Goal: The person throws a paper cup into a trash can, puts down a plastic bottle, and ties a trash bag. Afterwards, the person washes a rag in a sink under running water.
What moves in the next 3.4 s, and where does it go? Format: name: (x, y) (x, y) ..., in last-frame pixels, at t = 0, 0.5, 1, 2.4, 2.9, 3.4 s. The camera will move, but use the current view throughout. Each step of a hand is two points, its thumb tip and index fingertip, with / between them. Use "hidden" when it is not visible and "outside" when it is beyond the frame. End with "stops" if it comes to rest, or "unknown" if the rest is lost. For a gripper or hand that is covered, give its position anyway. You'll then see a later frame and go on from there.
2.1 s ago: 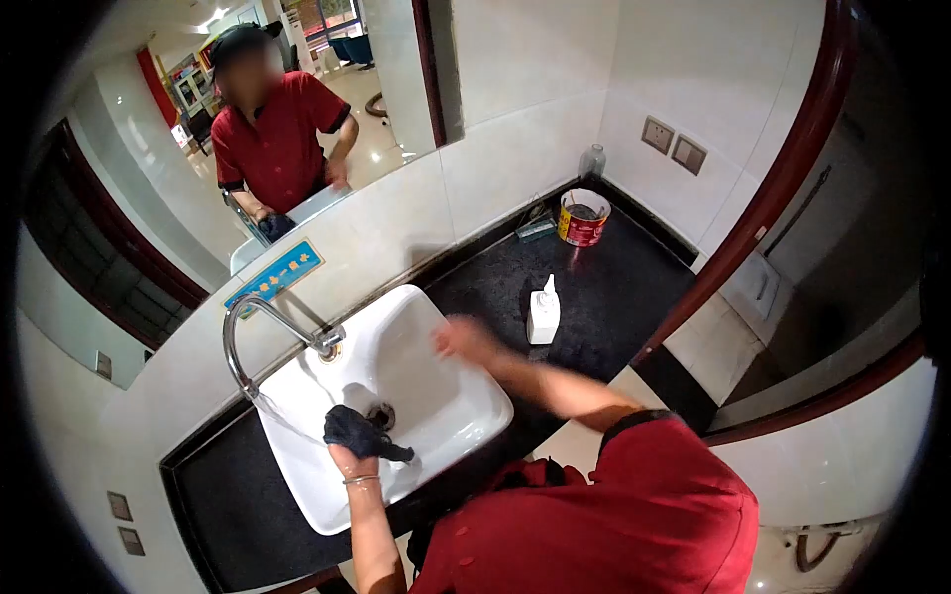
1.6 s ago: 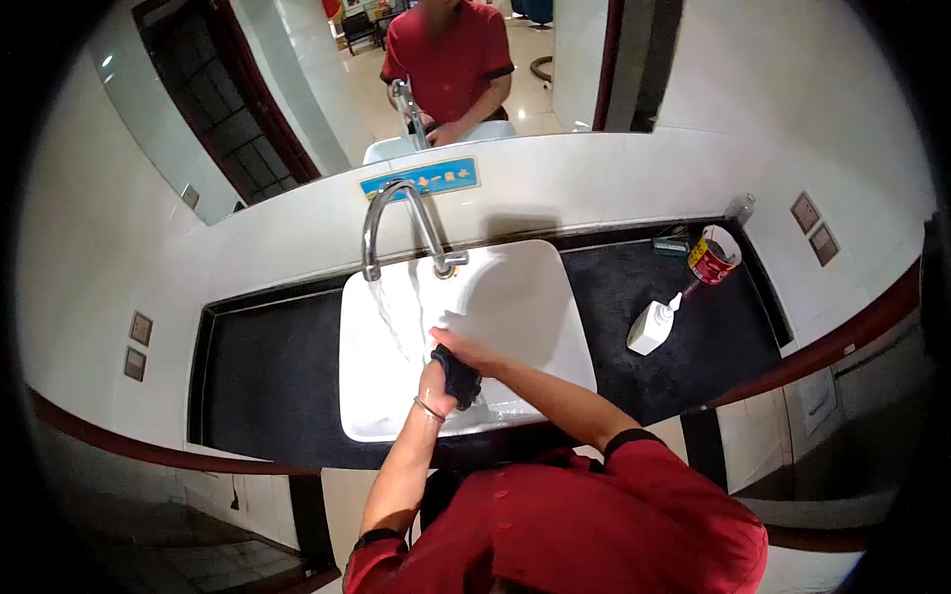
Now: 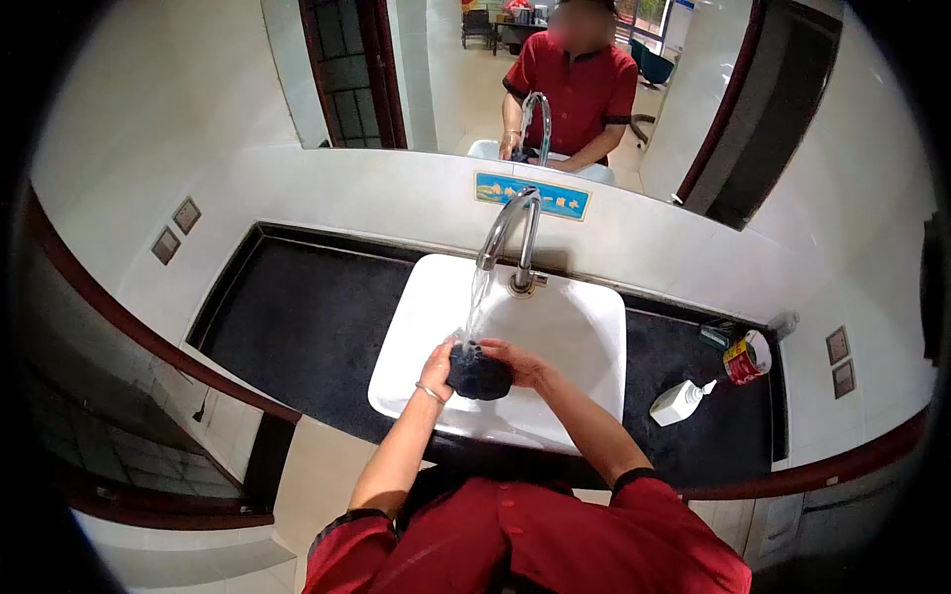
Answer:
dark blue rag: (478, 373) (487, 374) (469, 369) (463, 374) (481, 352) (483, 355)
left hand: (452, 341)/(466, 344) (470, 349)/(481, 352) (459, 348)/(466, 353) (460, 357)/(472, 355) (457, 359)/(478, 364) (472, 349)/(486, 341)
right hand: (483, 348)/(479, 346) (488, 333)/(499, 316) (487, 388)/(470, 373) (463, 365)/(466, 358) (476, 326)/(475, 331) (507, 336)/(473, 336)

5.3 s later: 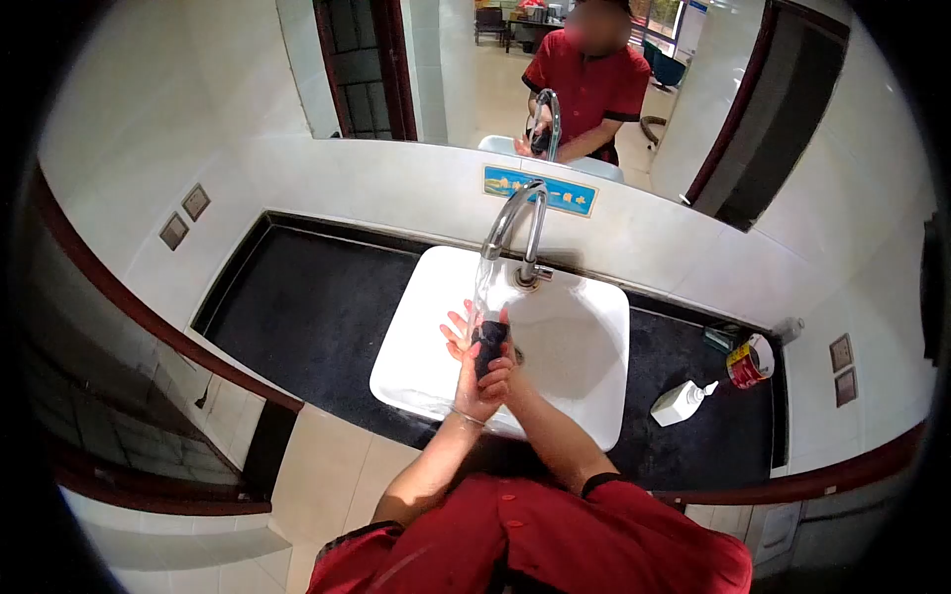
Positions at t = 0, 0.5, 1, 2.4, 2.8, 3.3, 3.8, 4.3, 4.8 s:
dark blue rag: (489, 343) (467, 351) (473, 332) (519, 344) (516, 355) (528, 362) (574, 368) (543, 353) (484, 352)
left hand: (475, 340)/(501, 348) (484, 357)/(477, 358) (466, 318)/(487, 330) (542, 358)/(538, 363) (523, 360)/(516, 353) (524, 375)/(510, 361) (570, 362)/(578, 373) (546, 359)/(531, 354) (504, 367)/(472, 358)
right hand: (500, 309)/(469, 303) (455, 314)/(450, 307) (534, 285)/(534, 273) (492, 319)/(479, 295) (500, 310)/(494, 314) (531, 321)/(524, 325) (562, 313)/(543, 284) (533, 322)/(525, 316) (497, 343)/(490, 339)

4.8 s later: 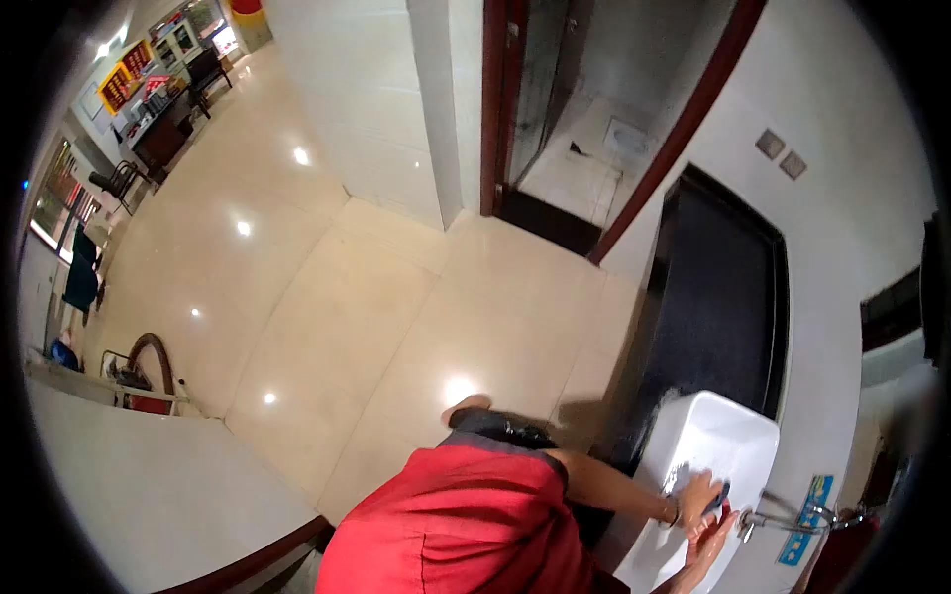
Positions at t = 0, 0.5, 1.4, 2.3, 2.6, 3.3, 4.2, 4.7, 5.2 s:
dark blue rag: (716, 499) (640, 412) (328, 188) (197, 170) (190, 165) (172, 147) (179, 115) (187, 94) (214, 74)
left hand: (701, 516)/(714, 489) (623, 414)/(631, 396) (317, 193)/(319, 186) (198, 186)/(192, 189) (187, 163)/(196, 162) (174, 135)/(173, 129) (179, 104)/(177, 104) (186, 92)/(187, 86) (209, 83)/(213, 81)
right hand: (726, 512)/(721, 502) (627, 424)/(646, 404) (331, 173)/(334, 175) (198, 165)/(199, 170) (189, 160)/(191, 163) (177, 137)/(179, 142) (184, 113)/(186, 116) (189, 98)/(191, 100) (205, 74)/(211, 73)

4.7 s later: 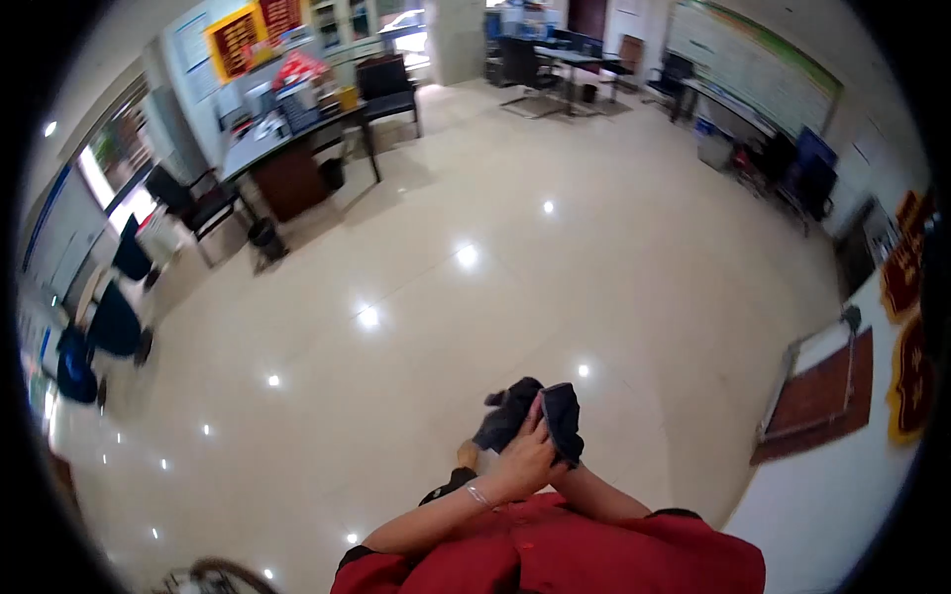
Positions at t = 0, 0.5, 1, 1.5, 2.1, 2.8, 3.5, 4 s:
dark blue rag: (535, 417) (603, 309) (649, 212) (732, 204) (788, 216) (828, 209) (845, 221) (870, 249)
left hand: (566, 458)/(569, 417) (569, 323)/(581, 319) (655, 232)/(664, 228) (745, 206)/(747, 207) (793, 214)/(798, 215) (833, 198)/(835, 205) (847, 225)/(849, 228) (861, 238)/(863, 240)
right hand: (526, 421)/(517, 406) (588, 307)/(593, 293) (645, 221)/(637, 218) (717, 200)/(713, 200) (785, 220)/(783, 220) (818, 209)/(820, 209) (844, 219)/(845, 219) (869, 247)/(871, 249)

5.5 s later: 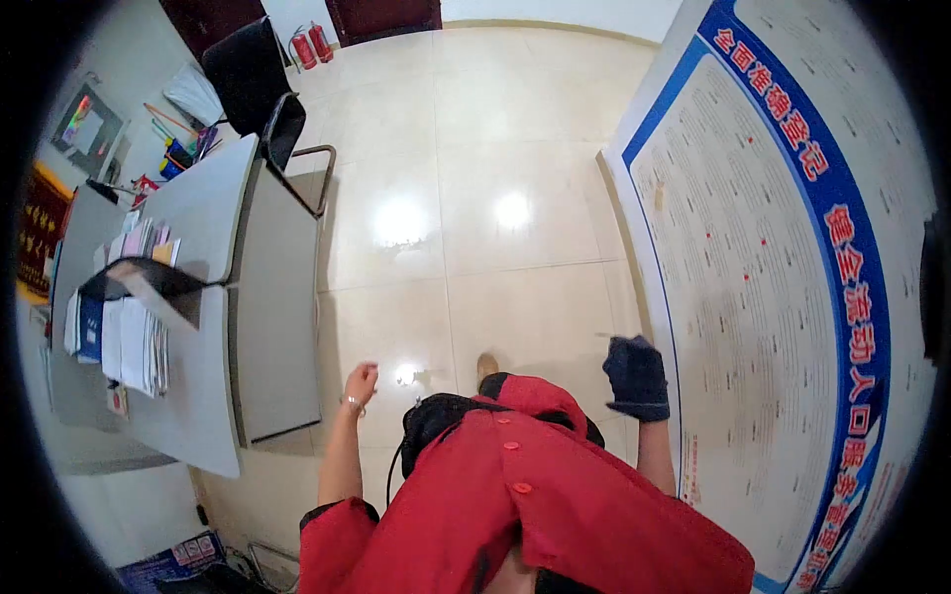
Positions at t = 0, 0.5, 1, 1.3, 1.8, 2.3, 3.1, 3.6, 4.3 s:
dark blue rag: (636, 377) (566, 110) (564, 60) (550, 1) outside outside outside (692, 3) (736, 18)
left hand: (373, 372)/(373, 369) (336, 294)/(342, 300) (429, 45)/(430, 46) (399, 68)/(399, 69) (445, 11)/(446, 13) outside outside outside (695, 13)/(695, 14)
right hand: (615, 362)/(618, 360) (553, 113)/(550, 105) (561, 57)/(563, 57) (539, 2)/outside outside outside outside (688, 1)/(689, 2) (734, 18)/(736, 18)

